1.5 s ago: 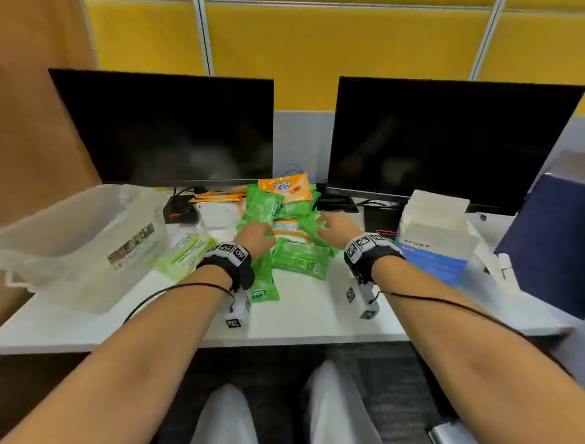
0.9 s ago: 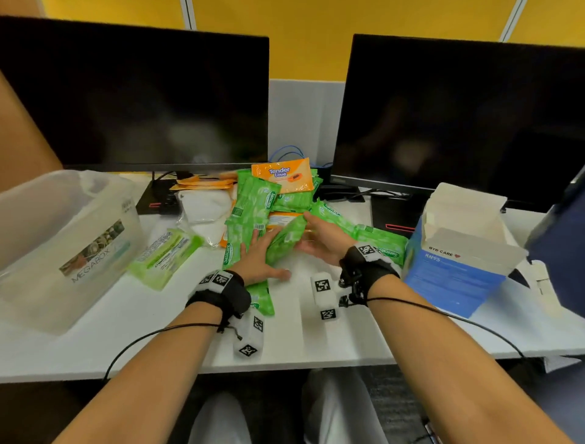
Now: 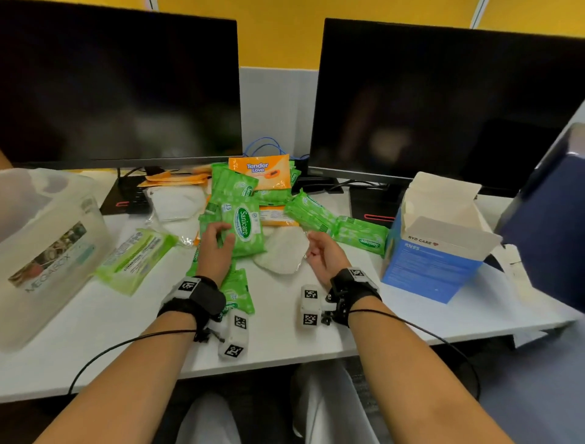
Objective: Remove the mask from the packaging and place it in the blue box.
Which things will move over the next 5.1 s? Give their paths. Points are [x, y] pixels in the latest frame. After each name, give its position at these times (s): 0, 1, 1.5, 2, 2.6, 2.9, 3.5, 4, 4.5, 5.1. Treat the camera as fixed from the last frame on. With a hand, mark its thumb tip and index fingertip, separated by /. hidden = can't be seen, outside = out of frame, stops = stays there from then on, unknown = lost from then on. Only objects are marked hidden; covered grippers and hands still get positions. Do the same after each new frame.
blue KN95 cardboard box: [437, 245] [432, 249] [454, 227] [358, 270] [357, 267] [352, 262] [325, 234] [322, 231] [325, 252] [325, 252]
white wrapped mask: [283, 250] [424, 189] [431, 182] [362, 240] hidden hidden hidden hidden hidden hidden
white wrapped mask: hidden hidden hidden hidden hidden hidden hidden hidden [241, 159] [304, 180]
white wrapped mask: [175, 203] [175, 203] [175, 203] [175, 203] [175, 203] [175, 203] [178, 199] [178, 199] [187, 114] [265, 130]
green Sanicare wipes pack: [245, 226] [267, 253] stops
left hand: [233, 234]/[232, 229] [305, 244]/[315, 227] [317, 261]/[312, 248] [331, 219]/[311, 198] [323, 235]/[330, 229] [315, 228]/[323, 227] [187, 209]/[148, 210] [181, 207]/[157, 212] [200, 138]/[194, 130] [275, 161]/[276, 153]
right hand: [309, 237]/[310, 238] [428, 201]/[429, 199] [430, 215]/[435, 208] [386, 241]/[402, 248] [346, 224]/[345, 226] [327, 206]/[325, 221] [260, 220]/[266, 215] [260, 220]/[275, 205] [302, 169]/[298, 191] [347, 158]/[339, 157]

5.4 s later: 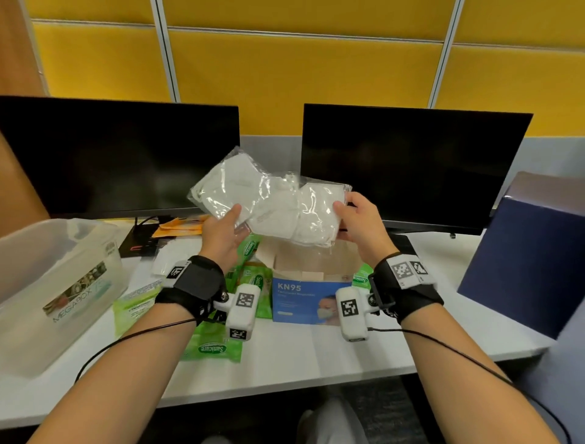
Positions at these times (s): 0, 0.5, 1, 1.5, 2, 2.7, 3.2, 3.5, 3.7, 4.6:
white wrapped mask: [320, 212] [320, 238] [324, 237] [309, 263] [306, 264] [302, 265] [329, 265] [305, 263] hidden hidden
white wrapped mask: [274, 211] [267, 199] [274, 200] [278, 211] [283, 231] [289, 224] [283, 217] [283, 221] [291, 218] [304, 221]
white wrapped mask: [229, 186] [223, 193] [226, 195] [234, 202] [244, 217] [252, 212] [240, 214] [241, 217] [247, 213] [265, 215]
left hand: [241, 207]/[238, 203] [237, 214]/[237, 212] [243, 216]/[237, 208] [247, 221]/[242, 211] [254, 236]/[248, 227] [259, 231]/[254, 221] [254, 231]/[248, 223] [253, 233]/[246, 226] [260, 232]/[258, 223] [269, 231]/[271, 225]
right hand: [337, 203]/[330, 202] [344, 216]/[345, 185] [332, 208]/[334, 187] [320, 276]/[321, 270] [291, 273]/[287, 270] [318, 269]/[321, 264] [333, 238]/[334, 240] [309, 239]/[319, 243] [286, 258]/[286, 265] [332, 286]/[339, 278]

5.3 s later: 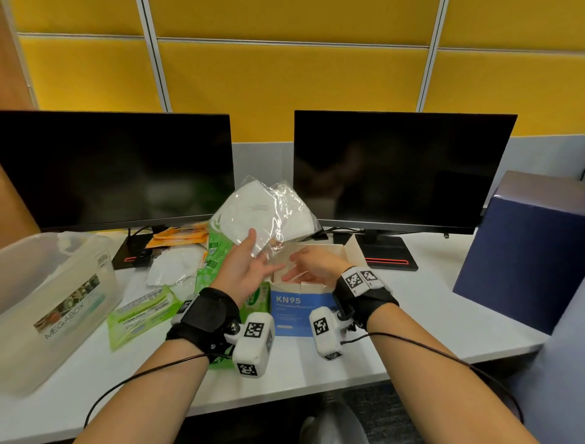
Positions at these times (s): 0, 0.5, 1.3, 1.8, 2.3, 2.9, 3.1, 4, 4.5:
blue KN95 cardboard box: [306, 296] [306, 296] [306, 296] [306, 296] [306, 296] [313, 301] [313, 301] [305, 291] [301, 282]
white wrapped mask: [249, 213] [256, 219] [256, 217] [259, 226] [284, 224] [319, 223] [328, 254] hidden hidden
left hand: [257, 230]/[261, 229] [265, 236]/[267, 232] [260, 234]/[260, 231] [261, 240]/[263, 231] [276, 228]/[278, 218] [296, 280]/[295, 263] [294, 276]/[294, 260] [234, 249]/[239, 258] [185, 267]/[147, 270]
right hand: [295, 257]/[290, 258] [304, 236]/[302, 230] [320, 263]/[320, 258] [292, 269]/[289, 273] [329, 224]/[296, 245] [337, 217]/[341, 220] [334, 240]/[336, 239] [266, 266]/[284, 279] [264, 260]/[282, 263]

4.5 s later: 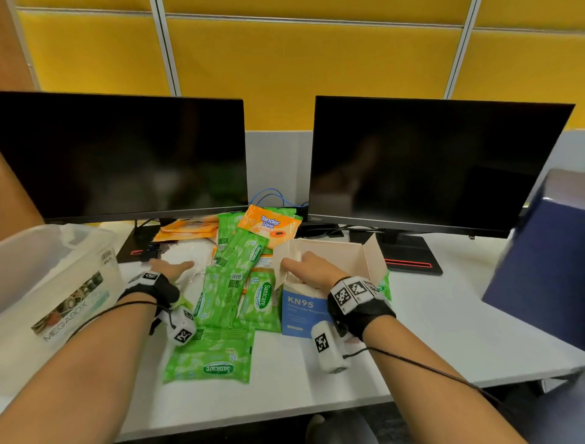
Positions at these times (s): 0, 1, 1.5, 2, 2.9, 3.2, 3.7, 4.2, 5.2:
blue KN95 cardboard box: [320, 288] [322, 302] [324, 299] [328, 293] [318, 283] [318, 283] [320, 292] [320, 292] [331, 294]
white wrapped mask: [186, 258] [313, 235] [346, 231] hidden hidden hidden hidden hidden hidden
white wrapped mask: hidden [192, 259] [192, 259] [192, 259] [192, 253] [191, 251] [204, 203] [333, 208] hidden
left hand: [194, 263]/[155, 265] [305, 241]/[286, 222] [309, 270]/[278, 228] [303, 260]/[287, 245] [202, 255]/[192, 263] [199, 247]/[190, 256] [212, 213]/[199, 208] [310, 241]/[303, 223] [313, 260]/[306, 244]
right hand: [279, 262]/[297, 264] [331, 223]/[314, 243] [355, 224]/[353, 219] [334, 268]/[340, 264] [278, 259]/[311, 252] [277, 257]/[309, 253] [299, 231]/[305, 248] [339, 220]/[341, 214] [356, 249]/[356, 250]

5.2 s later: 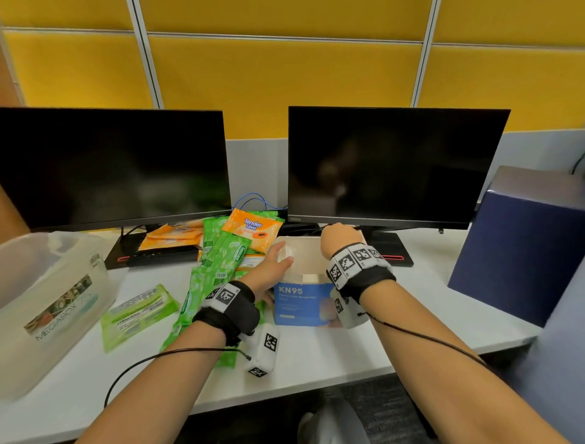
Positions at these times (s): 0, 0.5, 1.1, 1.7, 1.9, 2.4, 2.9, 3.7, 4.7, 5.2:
blue KN95 cardboard box: [309, 286] [326, 288] [348, 282] stops
white wrapped mask: hidden hidden hidden hidden hidden hidden hidden [268, 256] [263, 257] [261, 181]
orange Tender Love wipes pack: [253, 228] [253, 228] [244, 220] [246, 258] [232, 260] [206, 270] [208, 271] [136, 273] stops
orange Tender Love wipes pack: hidden hidden hidden hidden [262, 243] [245, 242] [231, 249] [191, 246] [189, 244] [187, 240]
green Sanicare wipes pack: [227, 255] [227, 255] [224, 251] [139, 262] [139, 262] [139, 262] [139, 262] hidden hidden hidden
left hand: [291, 254]/[284, 241] [304, 254]/[289, 249] [249, 290]/[245, 267] [232, 275]/[225, 258] [226, 264]/[215, 253] [208, 275]/[182, 261] [199, 277]/[195, 260] [190, 276]/[191, 269] [195, 273]/[195, 264] [198, 258]/[200, 255]
right hand: [329, 243]/[330, 243] [312, 249]/[318, 250] [240, 240]/[236, 231] [261, 264]/[286, 265] [247, 251]/[269, 242] [218, 241]/[227, 226] [245, 239]/[248, 239] [263, 277]/[271, 271] [268, 257]/[266, 260] [256, 207]/[255, 208]

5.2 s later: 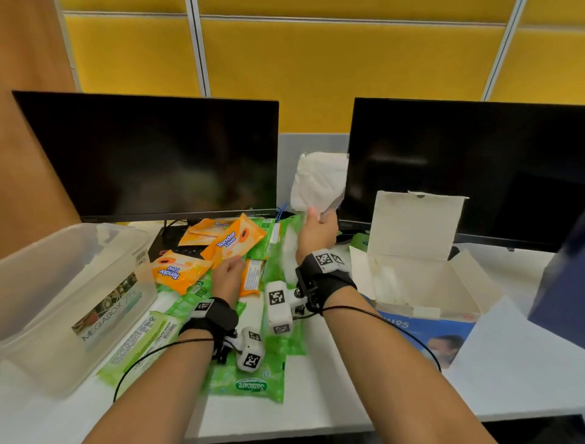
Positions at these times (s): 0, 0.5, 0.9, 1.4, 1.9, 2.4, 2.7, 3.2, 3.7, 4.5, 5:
blue KN95 cardboard box: [420, 302] [420, 302] [420, 302] [420, 302] [399, 321] [406, 327] [401, 323] [397, 320] [392, 315] [371, 303] [372, 311]
white wrapped mask: [320, 181] [343, 163] [436, 212] [444, 277] hidden hidden hidden hidden hidden hidden hidden
white wrapped mask: hidden [285, 203] [329, 193] [382, 234] [367, 236] [406, 226] [422, 259] hidden hidden hidden hidden
white wrapped mask: hidden [331, 280] [331, 280] [331, 280] [331, 280] [331, 280] [331, 280] [331, 280] [331, 280] [308, 241] [366, 222]
orange Tender Love wipes pack: [234, 241] [236, 249] [237, 255] stops
left hand: [243, 260]/[244, 256] [288, 199]/[273, 197] [312, 192]/[307, 191] [360, 221]/[357, 215] [348, 224]/[343, 227] [399, 264]/[389, 272] [392, 288]/[380, 266] [382, 284]/[365, 259] [361, 261]/[353, 247] [291, 246]/[286, 237] [325, 228]/[314, 207]
right hand: [313, 211]/[311, 212] [339, 191]/[334, 191] [472, 182]/[461, 190] [463, 243]/[460, 251] [388, 268]/[377, 271] [428, 221]/[428, 209] [429, 236]/[432, 235] [392, 289]/[403, 276] [373, 268]/[381, 283] [337, 263]/[351, 272] [377, 221]/[367, 225]

